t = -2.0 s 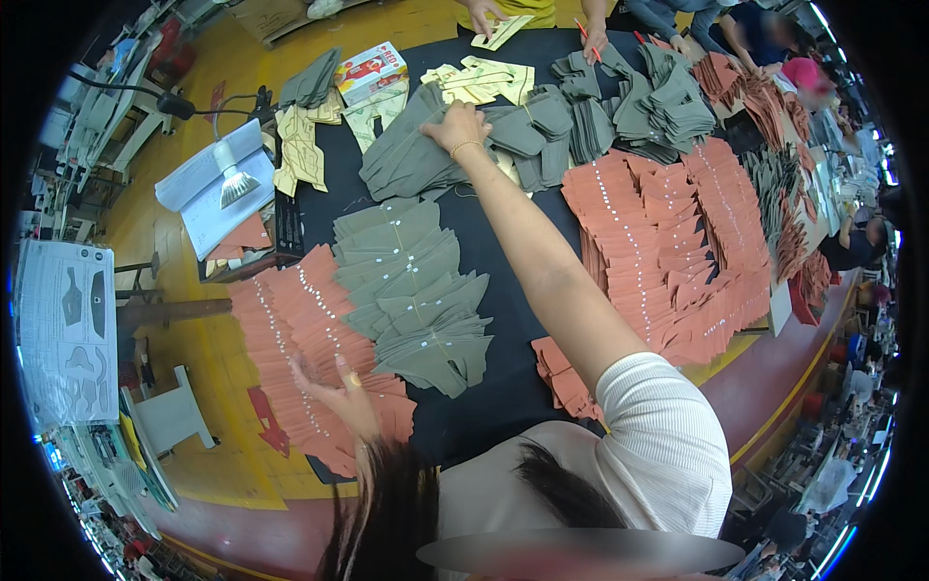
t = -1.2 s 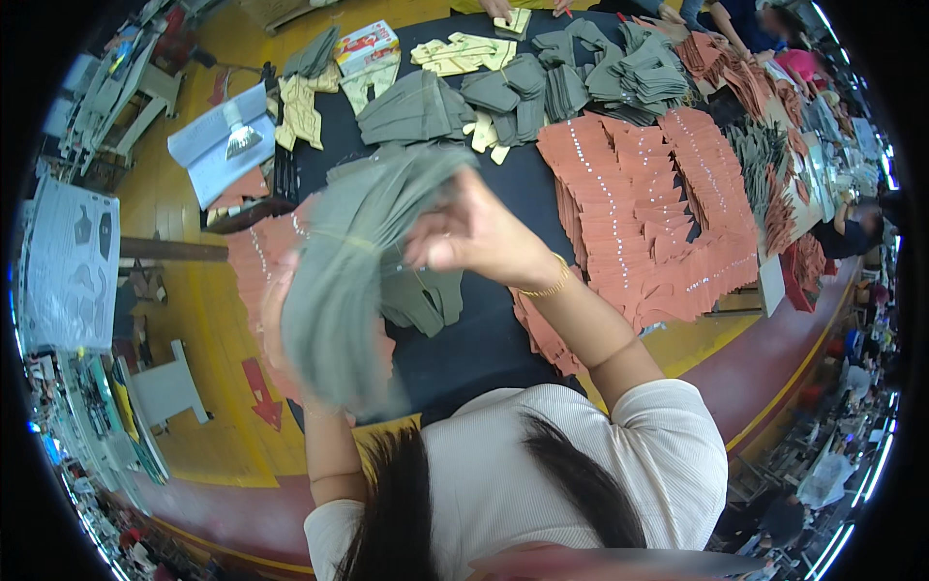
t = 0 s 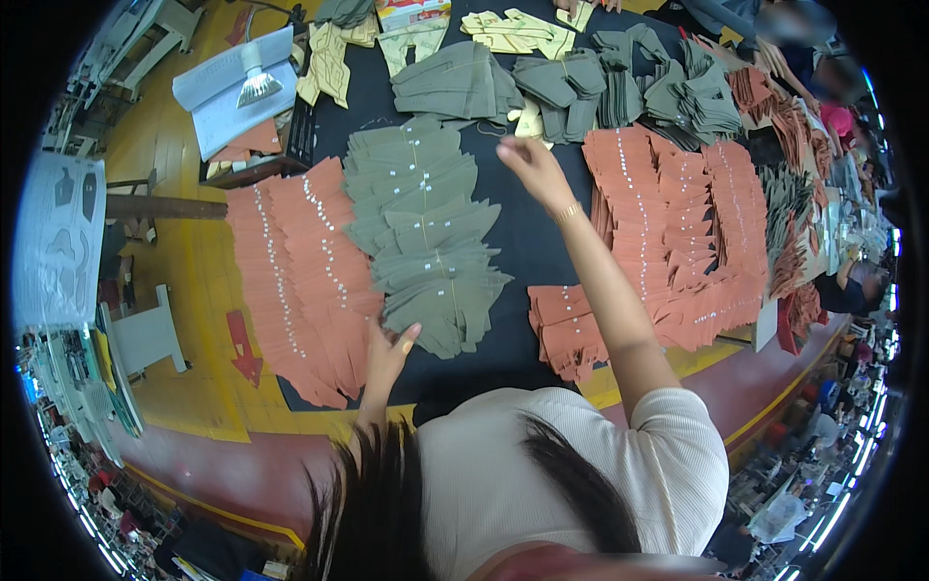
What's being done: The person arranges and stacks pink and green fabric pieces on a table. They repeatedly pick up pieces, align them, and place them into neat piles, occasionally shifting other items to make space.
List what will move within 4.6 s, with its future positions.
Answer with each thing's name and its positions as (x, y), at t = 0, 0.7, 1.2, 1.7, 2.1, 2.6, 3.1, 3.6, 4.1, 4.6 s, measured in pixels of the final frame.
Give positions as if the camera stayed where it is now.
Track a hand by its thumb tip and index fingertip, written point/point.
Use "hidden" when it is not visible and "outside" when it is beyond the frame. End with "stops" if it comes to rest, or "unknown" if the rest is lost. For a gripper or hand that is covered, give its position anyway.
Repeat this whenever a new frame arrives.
tied bundle of green fabric pieces: (454, 83) (437, 80) (472, 191) (486, 378) (451, 351) (449, 338) stops
tied bundle of green fabric pieces: hidden hidden hidden (467, 88) (467, 88) (467, 88) (467, 88) (448, 98) (450, 93) (444, 40)
left hand: (415, 326)/(391, 298) (343, 291)/(321, 268) (443, 235)/(455, 207) (457, 382)/(446, 345) (435, 352)/(426, 331) (430, 340)/(420, 323) (419, 282)/(389, 242) (429, 234)/(400, 195) (421, 231)/(395, 194) (416, 211)/(378, 165)
right hand: (499, 154)/(506, 145) (435, 71)/(470, 49) (545, 146)/(537, 102) (532, 404)/(552, 304) (476, 339)/(486, 297) (506, 290)/(510, 270) (475, 131)/(483, 124) (457, 75)/(486, 65) (446, 72)/(480, 60) (455, 51)/(484, 32)

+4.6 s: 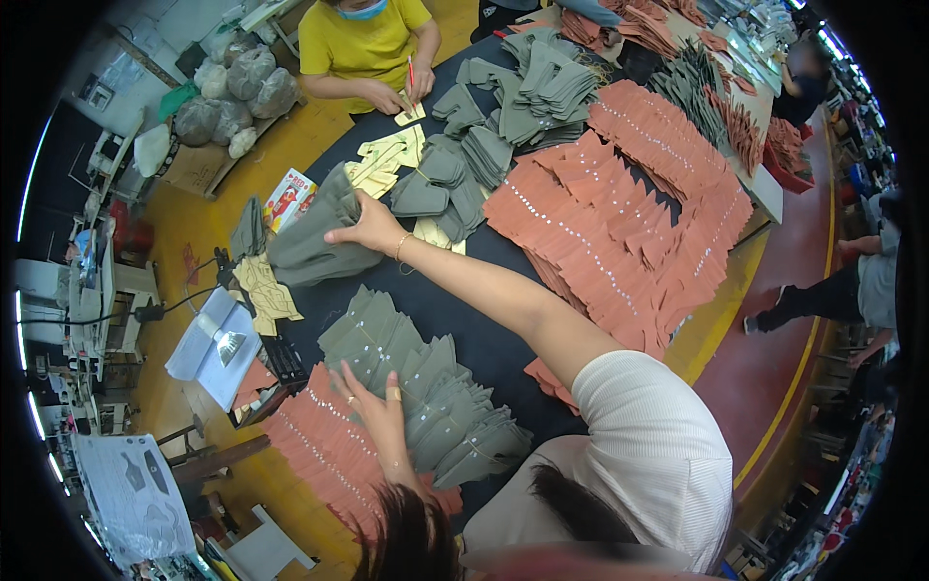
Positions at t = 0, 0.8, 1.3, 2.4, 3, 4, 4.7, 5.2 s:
tied bundle of green fabric pieces: (318, 237) (436, 456) (526, 475) (507, 459) stops
left hand: (393, 376)/(343, 362) (393, 496)/(363, 455) (503, 482)/(486, 463) (480, 475)/(472, 456) (487, 485)/(499, 495) (650, 386)/(637, 382) (716, 297)/(705, 299) (747, 228)/(731, 225)
right hand: (329, 243)/(342, 203) (531, 463)/(509, 348) (543, 451)/(530, 435) (543, 422)/(541, 401) (597, 425)/(598, 426) (694, 445)/(690, 446) (751, 337)/(749, 345) (768, 271)/(769, 276)

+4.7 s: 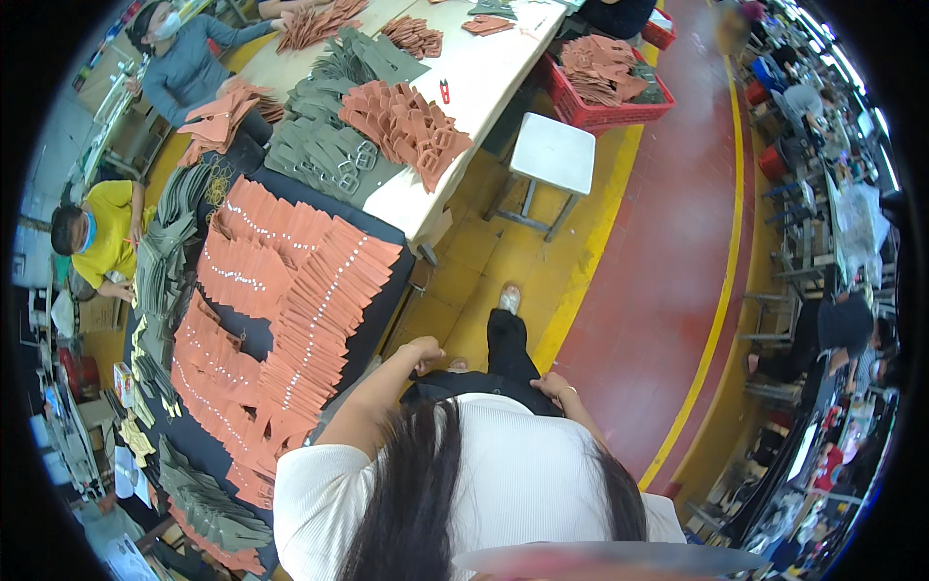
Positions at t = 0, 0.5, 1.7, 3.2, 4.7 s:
stack of pink fabric pieces with tabs: (406, 128) (406, 128) (397, 138) (397, 131) (358, 38)
left hand: (444, 355)/(432, 360) (461, 258)/(442, 260) (419, 215)/(447, 204) (412, 181)/(418, 161) (319, 73)/(328, 68)
right hand: (529, 383)/(538, 386) (555, 281)/(564, 283) (387, 119)/(404, 129) (405, 113)/(396, 131) (385, 35)/(364, 47)

